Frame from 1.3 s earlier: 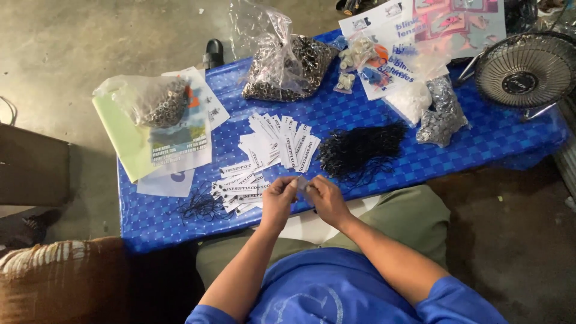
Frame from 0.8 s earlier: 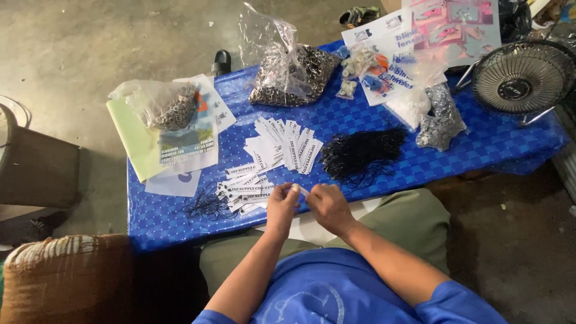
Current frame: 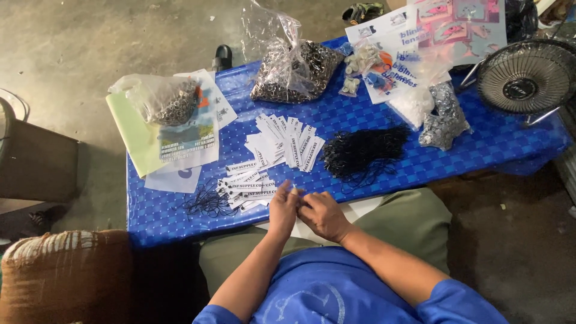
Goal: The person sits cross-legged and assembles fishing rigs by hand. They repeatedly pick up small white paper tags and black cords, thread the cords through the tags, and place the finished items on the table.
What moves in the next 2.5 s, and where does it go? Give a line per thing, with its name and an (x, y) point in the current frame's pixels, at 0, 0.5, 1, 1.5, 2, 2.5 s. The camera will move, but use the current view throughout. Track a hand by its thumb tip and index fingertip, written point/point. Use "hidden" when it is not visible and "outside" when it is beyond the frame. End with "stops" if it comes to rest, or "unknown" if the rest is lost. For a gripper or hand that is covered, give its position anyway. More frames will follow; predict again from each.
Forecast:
white paper tag: (296, 193) (300, 196) (308, 211) (305, 218) (309, 208) (292, 205)
thin black cord: hidden (307, 201) (309, 208) (310, 224) (309, 217) (309, 216)
left hand: (295, 191)/(291, 181) (299, 195)/(306, 189) (304, 203)/(308, 194) (297, 212)/(297, 195) (304, 199)/(303, 190) (291, 189)/(296, 185)
right hand: (295, 211)/(308, 215) (311, 203)/(315, 209) (313, 201)/(313, 208) (308, 213)/(308, 215) (307, 198)/(309, 204) (306, 209)/(309, 217)

